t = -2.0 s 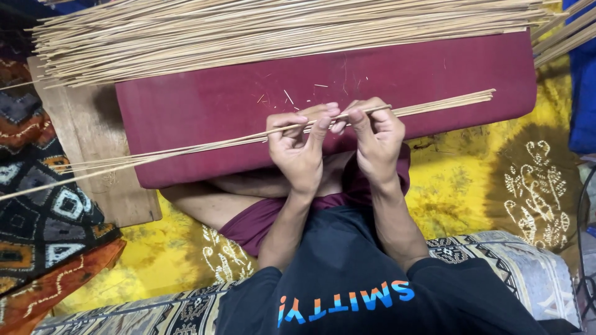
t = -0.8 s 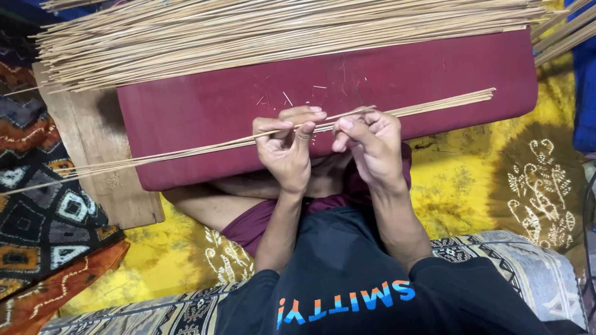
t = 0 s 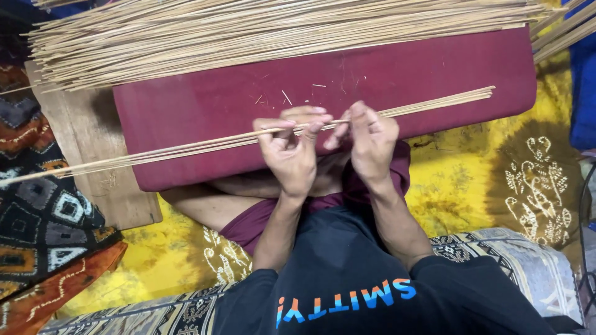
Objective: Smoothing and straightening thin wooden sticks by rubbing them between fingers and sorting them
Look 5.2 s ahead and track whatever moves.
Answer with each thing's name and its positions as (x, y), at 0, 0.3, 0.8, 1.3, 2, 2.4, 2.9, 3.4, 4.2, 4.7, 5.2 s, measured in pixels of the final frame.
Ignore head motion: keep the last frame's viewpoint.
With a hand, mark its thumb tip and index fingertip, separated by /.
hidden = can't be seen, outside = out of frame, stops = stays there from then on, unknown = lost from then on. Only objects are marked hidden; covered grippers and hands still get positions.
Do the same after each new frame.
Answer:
thin wooden stick: (163, 152) (162, 160) (162, 160) (161, 147) (161, 144) (173, 141) (212, 142) (264, 137) hidden hidden hidden
small bundle of wooden sticks: (255, 139) (255, 139) (255, 139) (255, 139) (255, 139) (255, 139) (255, 139) (278, 143) (275, 138) stops
left hand: (322, 120)/(294, 126) (314, 120)/(285, 128) (309, 117)/(281, 127) (314, 116)/(292, 116) (323, 119)/(304, 118) (301, 117)/(288, 119) (194, 141)/(195, 144) (223, 143)/(229, 164) (241, 137)/(241, 137) stops
right hand: (357, 104)/(335, 134) (345, 110)/(330, 140) (349, 108)/(334, 117) (345, 110)/(338, 107) (345, 112)/(348, 112) (373, 102)/(373, 102) (429, 93)/(431, 93) (441, 98)/(448, 100) (406, 109)/(405, 101) (408, 100)/(409, 97) (408, 102)/(410, 101)

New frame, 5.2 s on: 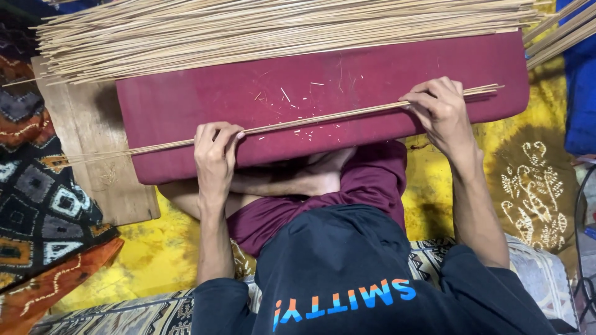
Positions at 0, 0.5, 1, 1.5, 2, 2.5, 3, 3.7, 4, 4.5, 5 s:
small bundle of wooden sticks: (275, 127) (274, 126) (273, 127) (272, 127) (252, 142) stops
thin wooden stick: hidden hidden hidden hidden hidden (303, 52) (414, 105) (445, 84) (439, 96) (438, 139) (435, 95)
left hand: (242, 132)/(242, 133) (242, 132)/(243, 132) (240, 132)/(243, 130) (248, 136)/(245, 128) (248, 68)/(244, 56) (180, 72)/(198, 77) (279, 116)/(296, 118) (273, 121)/(286, 122) (256, 130)/(272, 128) (246, 129)/(263, 126) (266, 130)/(276, 130)
right hand: (404, 104)/(406, 102) (405, 103)/(407, 101) (400, 106)/(402, 101) (397, 107)/(398, 98) (369, 20)/(376, 18) (421, 34)/(456, 21) (336, 106)/(331, 112) (360, 104)/(351, 105) (347, 132)/(337, 153) (319, 128)/(310, 126) (356, 108)/(335, 114)

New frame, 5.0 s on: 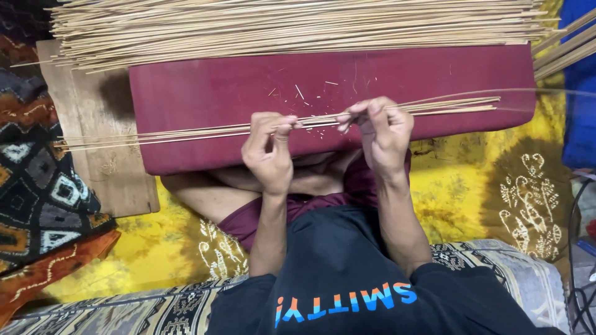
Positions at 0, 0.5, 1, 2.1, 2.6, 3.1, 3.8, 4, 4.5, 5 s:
thin wooden stick: (456, 94) (465, 102) (464, 109) (464, 115) (447, 123) (430, 112) (411, 115) (403, 111) (395, 128) (383, 124)
left hand: (287, 121)/(295, 122) (291, 131)/(303, 126) (273, 135)/(301, 135) (307, 121)/(315, 126) (308, 118)/(311, 122) (308, 122)/(318, 124) (292, 129)/(301, 120) (286, 128)/(293, 124) (288, 123)/(297, 124) (293, 123)/(296, 124)
right hand: (375, 104)/(353, 110) (383, 102)/(364, 112) (374, 108)/(356, 117) (370, 114)/(351, 120) (354, 117)/(347, 120) (360, 114)/(350, 120) (349, 127)/(342, 127) (369, 111)/(361, 117) (346, 133)/(343, 131) (343, 129)/(339, 125)

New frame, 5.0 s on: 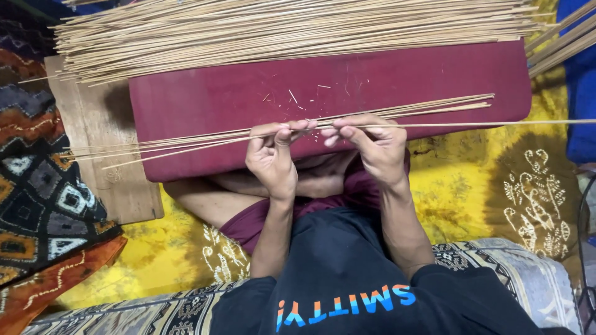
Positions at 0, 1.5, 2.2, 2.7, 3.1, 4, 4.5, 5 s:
thin wooden stick: (372, 126) (344, 120) (321, 128) (303, 128) (300, 129) (296, 127) (289, 128) (270, 133)
left hand: (283, 127)/(287, 128) (302, 125)/(297, 128) (306, 125)/(290, 131) (297, 124)/(277, 129) (278, 124)/(264, 130) (276, 124)/(269, 129) (285, 124)/(278, 128) (301, 126)/(294, 128)
right hand: (333, 132)/(330, 128) (359, 110)/(351, 116) (348, 117)/(343, 124) (349, 118)/(345, 119) (338, 129)/(336, 127) (348, 116)/(338, 120) stops

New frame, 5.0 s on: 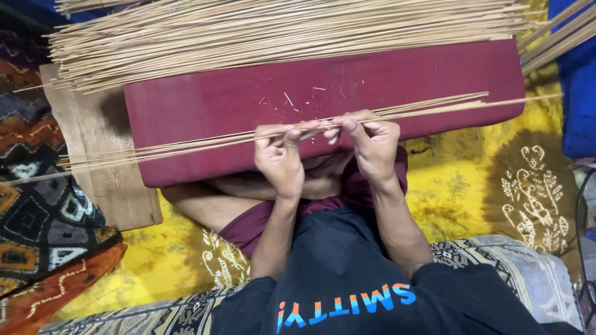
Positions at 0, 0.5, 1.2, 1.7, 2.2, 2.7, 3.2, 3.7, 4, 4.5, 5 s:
thin wooden stick: (265, 137) (249, 134) (234, 139) (227, 140) (224, 138) (211, 140) (197, 143) (198, 147) (202, 145) (200, 145) (198, 156)
left hand: (296, 128)/(289, 131) (281, 119)/(272, 124) (303, 119)/(286, 125) (293, 124)/(277, 129) (297, 120)/(278, 127) (303, 119)/(286, 125) (292, 121)/(280, 127) (300, 124)/(286, 129) (305, 123)/(290, 128) (298, 121)/(286, 125) (288, 114)/(302, 113)
right hand: (342, 119)/(336, 122) (362, 106)/(356, 117) (361, 109)/(353, 113) (364, 112)/(360, 116) (363, 112)/(358, 121) (372, 104)/(355, 124) (399, 112)/(360, 118) (370, 123)/(369, 119) (355, 124)/(346, 128) (349, 136)/(345, 145) (359, 128)/(356, 139)

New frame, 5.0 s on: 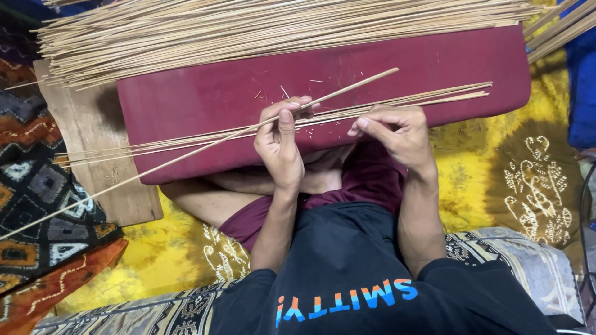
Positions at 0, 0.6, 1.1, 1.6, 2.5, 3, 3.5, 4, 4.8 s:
thin wooden stick: (191, 154) (195, 140) (195, 135) (192, 140) (190, 153) (188, 141) (184, 135) (182, 132) (276, 124)
left hand: (283, 110)/(298, 108) (291, 112)/(307, 114) (275, 124)/(291, 122) (264, 123)/(277, 121) (274, 122)/(291, 116) (279, 118)/(296, 116) (295, 114)/(298, 114) (299, 111)/(308, 109) (200, 138)/(213, 138)
right hand: (357, 123)/(354, 134) (383, 108)/(366, 83) (348, 122)/(349, 119) (362, 101)/(404, 44) (327, 133)/(329, 146) (394, 92)/(366, 102) (371, 115)/(352, 102) (364, 103)/(362, 110) (430, 88)/(440, 87)

